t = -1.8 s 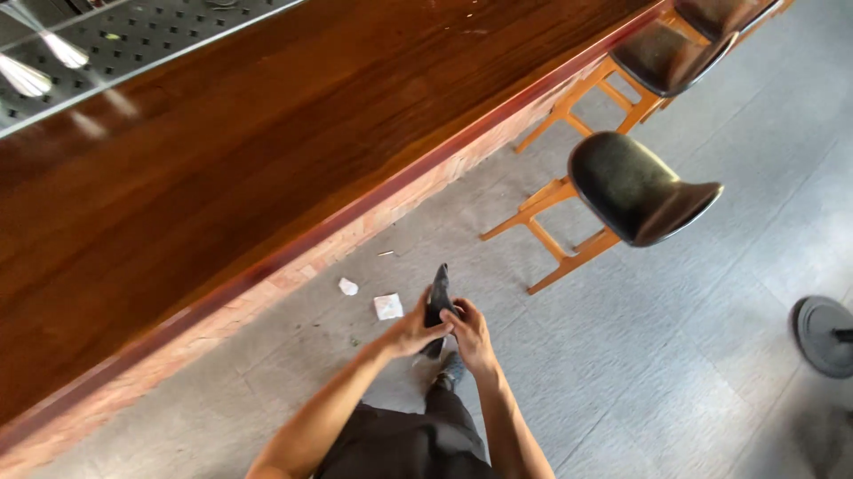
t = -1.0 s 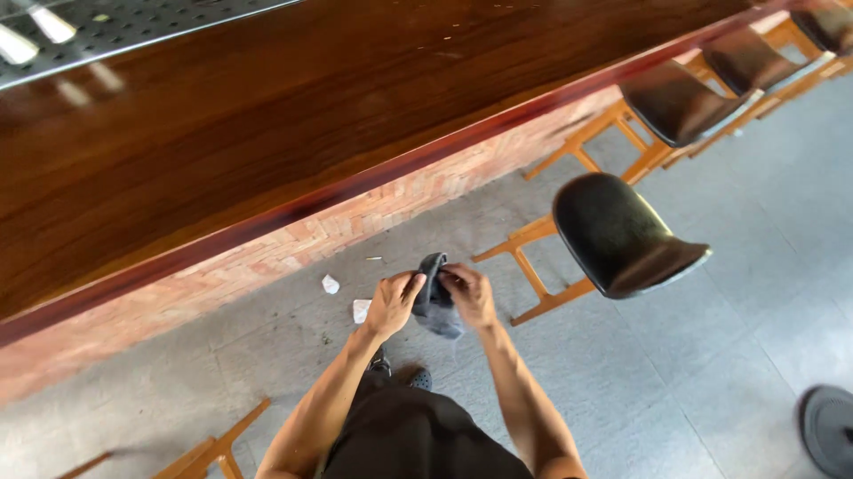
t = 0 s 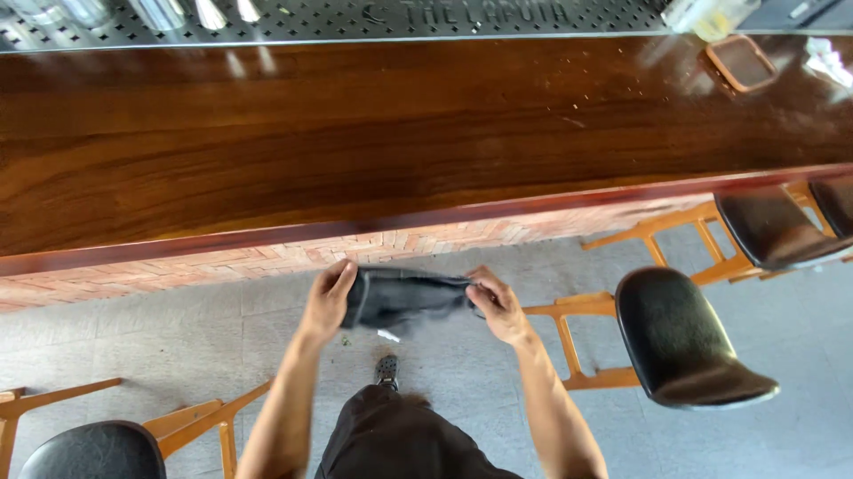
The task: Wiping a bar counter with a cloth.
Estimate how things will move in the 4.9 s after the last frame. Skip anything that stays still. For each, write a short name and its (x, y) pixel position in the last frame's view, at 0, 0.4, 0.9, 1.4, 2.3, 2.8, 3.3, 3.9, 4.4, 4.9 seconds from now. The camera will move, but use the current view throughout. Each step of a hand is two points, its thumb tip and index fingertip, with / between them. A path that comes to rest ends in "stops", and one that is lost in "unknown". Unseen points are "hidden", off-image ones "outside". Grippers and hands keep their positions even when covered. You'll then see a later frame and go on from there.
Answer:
dark grey cloth: (407, 297) (269, 182) (250, 101) (458, 61) (571, 86) (599, 61) (606, 67) (611, 56) (600, 59) (601, 58)
small square brown tray: (741, 63) (741, 63) (741, 63) (741, 63) (741, 63) (741, 63) (746, 79) outside (343, 1) (343, 1)
left hand: (349, 266)/(360, 279) (204, 71)/(193, 87) (309, 94)/(275, 64) (508, 69)/(500, 35) (611, 99)/(600, 67) (641, 69)/(630, 38) (642, 64)/(629, 37) (639, 66)/(628, 38) (631, 62)/(626, 31) (642, 58)/(631, 32)
right hand: (464, 291)/(468, 293) (351, 161)/(357, 163) (592, 169)/(616, 161) (593, 180)/(622, 180) (730, 248)/(729, 242) (793, 78)/(798, 77) (781, 84)/(774, 92) (447, 3)/(446, 7) outside (728, 9)/outside

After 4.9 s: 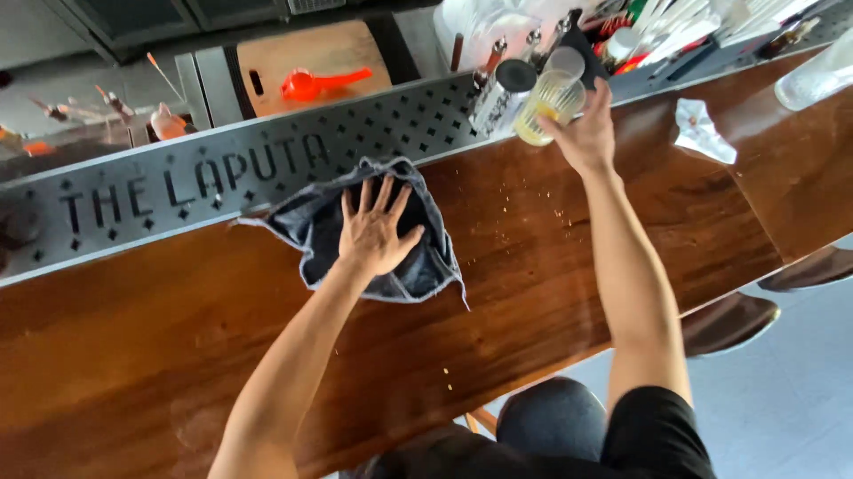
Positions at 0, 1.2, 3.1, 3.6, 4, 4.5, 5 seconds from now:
dark grey cloth: (367, 233) (405, 208) (528, 205) (594, 300) (567, 365) (494, 385) (403, 435)
glass with yellow drink: (549, 106) (61, 190) hidden hidden hidden hidden outside
black bar stool with wooden legs: (552, 419) hidden (570, 469) outside outside stops
left hand: (421, 225)/(406, 181) (440, 214)/(423, 176) (573, 221)/(574, 175) (640, 334)/(656, 296) (584, 383)/(593, 366) (510, 420)/(517, 406) (399, 455)/(388, 442)
right hand: (541, 118)/(600, 79) (43, 215)/(22, 141) outside unknown

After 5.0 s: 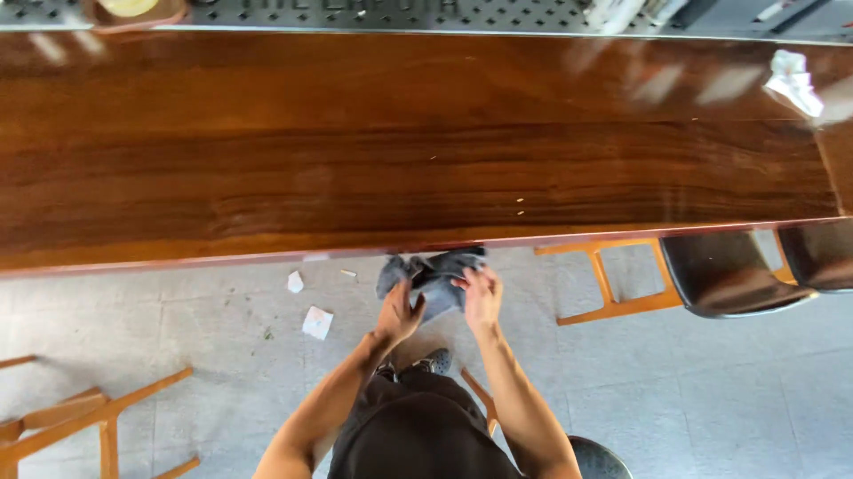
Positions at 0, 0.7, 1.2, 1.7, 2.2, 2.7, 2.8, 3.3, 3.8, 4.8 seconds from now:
dark grey cloth: (433, 277) (372, 324) (394, 368) (402, 339) (390, 332) (384, 326) (389, 336) (387, 362) (216, 236) (261, 195)
left hand: (423, 298)/(417, 284) (387, 348)/(373, 326) (380, 357)/(380, 348) (378, 373)/(370, 360) (352, 348)/(351, 346) (319, 345)/(317, 342) (319, 351)/(310, 343) (304, 368)/(300, 361) (174, 140)/(150, 116) (304, 204)/(291, 175)
right hand: (470, 270)/(469, 276) (398, 316)/(393, 306) (405, 356)/(395, 333) (429, 313)/(421, 310) (442, 329)/(448, 330) (452, 317)/(458, 299) (452, 322)/(465, 296) (462, 369)/(467, 360) (305, 324)/(301, 304) (415, 335)/(410, 333)

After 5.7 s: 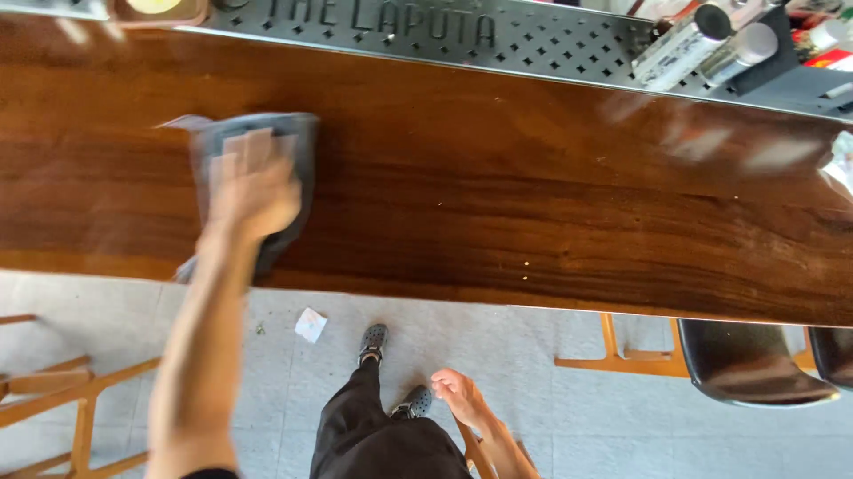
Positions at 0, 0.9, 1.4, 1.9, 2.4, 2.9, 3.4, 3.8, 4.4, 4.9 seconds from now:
dark grey cloth: (253, 186) (350, 85) (403, 124) (507, 141) (485, 297) (419, 246) (600, 210) (521, 244) (645, 267) (624, 198)
left hand: (282, 181)/(275, 147) (388, 61)/(389, 29) (452, 98)/(453, 48) (562, 136)/(560, 94) (536, 326)/(552, 279) (450, 190)/(428, 148) (649, 194)/(668, 167) (546, 242)/(561, 199) (674, 250)/(703, 222) (658, 195)/(653, 148)
right hand: (436, 384)/(431, 377) (441, 384)/(438, 379) (432, 410)/(429, 406) (445, 455)/(444, 446) (453, 454)/(452, 446) (490, 451)/(487, 442) (502, 426)/(501, 418) (497, 400)/(495, 391) (507, 409)/(501, 404) (510, 424)/(507, 418)

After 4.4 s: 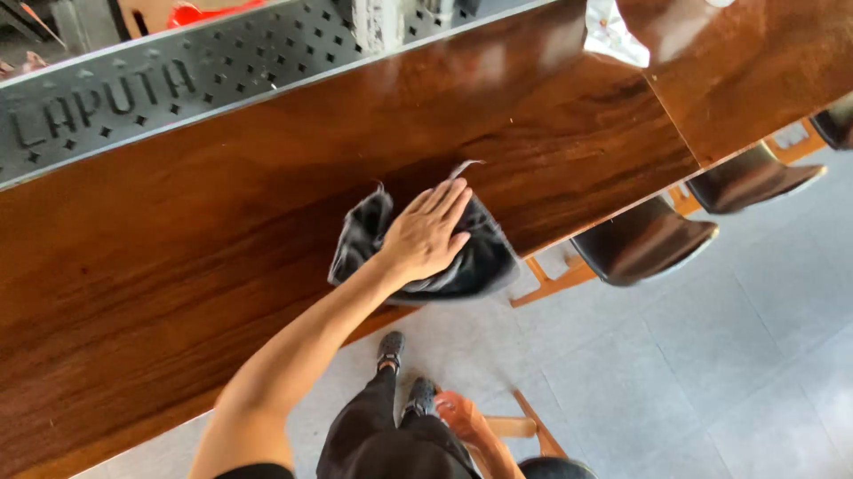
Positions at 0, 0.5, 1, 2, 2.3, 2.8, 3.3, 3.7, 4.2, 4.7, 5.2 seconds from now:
dark grey cloth: (424, 246) (394, 177) (234, 140) (414, 251) (332, 268) (328, 244) (294, 203) (411, 135) (562, 124) (457, 271) (563, 77)
crumpled white napkin: (613, 33) (613, 33) (613, 33) (613, 33) (613, 33) (499, 33) (426, 375) (282, 394) stops
left hand: (443, 214)/(450, 177) (420, 160)/(392, 116) (250, 95)/(209, 59) (471, 276)/(491, 230) (350, 251)/(334, 206) (336, 203)/(297, 173) (297, 150)/(253, 123) (448, 97)/(429, 53) (603, 115)/(606, 79) (455, 234)/(431, 201) (614, 17)/outside
right hand: (441, 400)/(437, 396) (452, 410)/(450, 405) (450, 405)/(447, 401) (645, 204)/(645, 198) (603, 48)/(643, 5) (519, 32)/(511, 20) (425, 371)/(425, 367) (444, 362)/(433, 355) (699, 305)/(693, 299) (682, 233)/(714, 227) (692, 234)/(722, 231)

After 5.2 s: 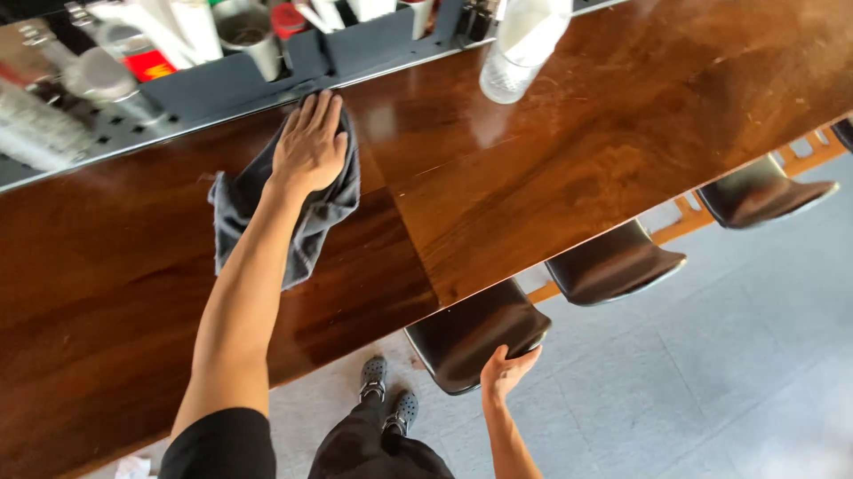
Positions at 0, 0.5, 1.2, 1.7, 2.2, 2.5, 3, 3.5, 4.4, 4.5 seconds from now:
dark grey cloth: (283, 200) (354, 286) (231, 350) (364, 168) (437, 271) (261, 376) outside (273, 311) (454, 233) (453, 213)
textured glass holding white napkins: (520, 53) (520, 53) (520, 53) (520, 53) (520, 53) (520, 53) (520, 53) (520, 53) outside outside
left hand: (342, 134)/(333, 96) (435, 281)/(449, 244) (280, 266)/(259, 225) (417, 110)/(401, 71) (506, 277)/(512, 237) (317, 350)/(300, 319) outside (359, 252)/(339, 214) (475, 148)/(448, 117) (477, 116)/(452, 85)
right hand: (507, 346)/(541, 343) (508, 339)/(547, 336) (526, 367)/(560, 354) (503, 338)/(537, 338) (498, 336)/(535, 335) (492, 332)/(535, 333) (508, 347)/(500, 348) unknown

